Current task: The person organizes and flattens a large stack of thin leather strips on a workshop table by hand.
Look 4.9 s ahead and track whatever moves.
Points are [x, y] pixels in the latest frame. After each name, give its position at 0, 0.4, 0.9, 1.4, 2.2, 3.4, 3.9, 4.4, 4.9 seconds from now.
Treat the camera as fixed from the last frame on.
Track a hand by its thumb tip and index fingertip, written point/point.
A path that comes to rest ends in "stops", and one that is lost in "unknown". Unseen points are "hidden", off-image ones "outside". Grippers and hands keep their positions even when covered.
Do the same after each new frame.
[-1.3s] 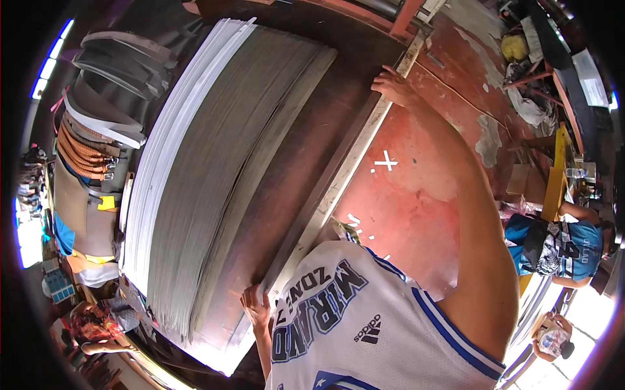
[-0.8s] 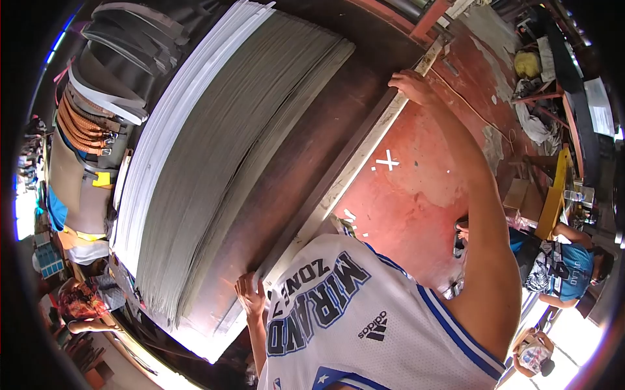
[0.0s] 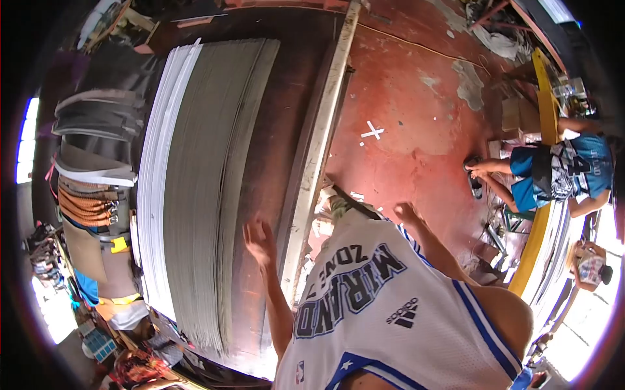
long dark brown leather strip: [297, 180] [297, 180] [283, 92] [278, 99] [262, 339] stops
bunch of thin olive-gray leather strips: [234, 174] [234, 174] [234, 174] [234, 174] [234, 174] [224, 264] [222, 269] stops
left hand: [264, 219]/[258, 214] [310, 85]/[304, 81] [312, 63]/[309, 57] [312, 62]/[310, 56] [289, 114]/[283, 110] [218, 350]/[213, 351] [217, 349]/[214, 351] [216, 347]/[210, 347] [218, 345]/[210, 346]
right hand: [393, 209]/[394, 205] [403, 204]/[403, 202] [430, 162]/[429, 160] [422, 158]/[420, 156] [406, 88]/[403, 86] [204, 288]/[201, 286] [206, 300]/[204, 298] stops

